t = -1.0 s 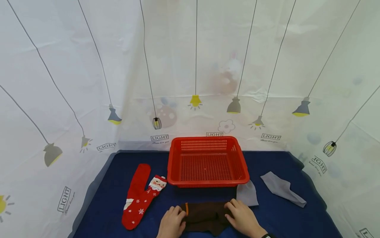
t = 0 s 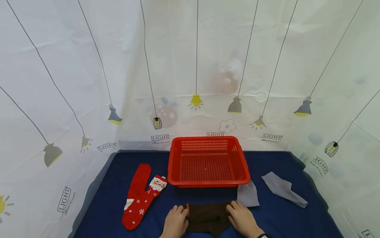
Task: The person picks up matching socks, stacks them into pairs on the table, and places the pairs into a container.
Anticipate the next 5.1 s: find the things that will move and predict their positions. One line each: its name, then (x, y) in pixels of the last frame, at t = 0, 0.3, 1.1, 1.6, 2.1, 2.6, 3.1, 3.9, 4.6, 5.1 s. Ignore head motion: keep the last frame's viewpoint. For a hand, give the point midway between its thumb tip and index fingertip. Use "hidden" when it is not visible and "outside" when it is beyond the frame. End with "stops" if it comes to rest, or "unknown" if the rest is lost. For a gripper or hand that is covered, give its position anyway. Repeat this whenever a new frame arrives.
left hand: (188, 215) (187, 214) (185, 217) (186, 210) (187, 213) (193, 215) (194, 216) (193, 215) (192, 223) (185, 210)
right hand: (228, 212) (228, 208) (227, 210) (227, 203) (226, 205) (221, 210) (219, 213) (221, 209) (223, 221) (229, 210)

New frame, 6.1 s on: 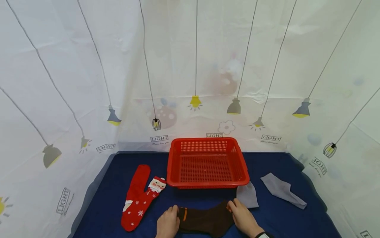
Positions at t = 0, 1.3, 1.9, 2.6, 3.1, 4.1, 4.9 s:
pair of brown socks: (207, 221) (204, 221) (205, 220) (207, 211) (210, 213) stops
left hand: (180, 212) (181, 213) (181, 210) (182, 204) (186, 209) (191, 205) (191, 205)
right hand: (230, 207) (224, 212) (227, 208) (231, 201) (232, 203) (233, 205) (233, 206)

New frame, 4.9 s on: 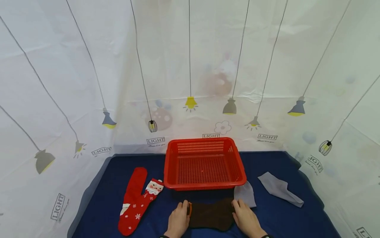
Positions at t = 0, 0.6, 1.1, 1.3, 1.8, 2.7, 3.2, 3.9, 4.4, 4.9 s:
pair of brown socks: (210, 215) (207, 213) (205, 202) (205, 199) (204, 186) (206, 171) (205, 166) (205, 168) stops
left hand: (189, 207) (185, 205) (182, 195) (181, 191) (180, 177) (184, 162) (186, 158) (188, 156) (188, 156) (186, 160)
right hand: (231, 207) (229, 202) (229, 193) (230, 189) (229, 177) (228, 163) (223, 157) (220, 157) (219, 158) (218, 160)

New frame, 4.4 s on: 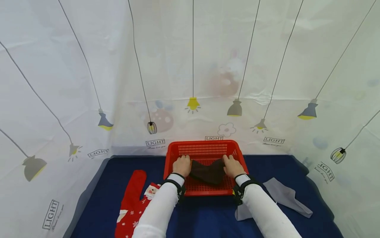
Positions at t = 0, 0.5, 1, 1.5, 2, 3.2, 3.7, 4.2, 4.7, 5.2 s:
red Santa sock with snowflakes: (133, 214) (133, 214) (133, 214) (133, 214) (133, 214) (133, 214) (133, 214) (133, 214) (133, 214) (140, 208)
left hand: (190, 160) (187, 164) (187, 169) (186, 171) (189, 170) (190, 193) (190, 210) (182, 217) (156, 200) (153, 200)
right hand: (222, 163) (221, 164) (224, 165) (222, 172) (219, 170) (220, 190) (218, 213) (215, 221) (215, 224) (217, 227)

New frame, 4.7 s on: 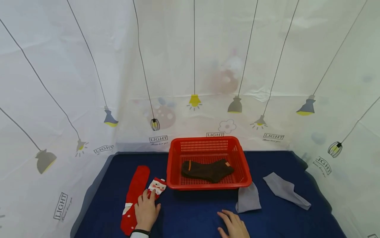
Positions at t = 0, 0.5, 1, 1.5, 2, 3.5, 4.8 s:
red Santa sock with snowflakes: (143, 202) (145, 201) (146, 202) (148, 204) (161, 207) (202, 221) (199, 222)
left hand: (159, 194) (157, 194) (154, 194) (153, 192) (163, 198) (208, 213) (188, 226)
right hand: (217, 216) (218, 219) (218, 222) (219, 222) (221, 222) (228, 213) (217, 212)

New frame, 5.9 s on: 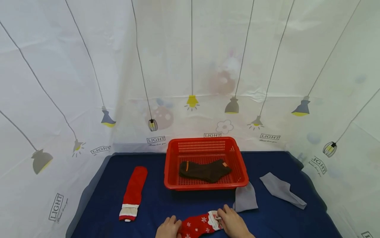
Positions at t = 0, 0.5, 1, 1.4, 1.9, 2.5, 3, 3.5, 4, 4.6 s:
left hand: (180, 227) (184, 217) (185, 217) (185, 218) (185, 222) (155, 197) (146, 190) (142, 191) stops
right hand: (218, 216) (226, 216) (230, 217) (229, 216) (226, 220) stops

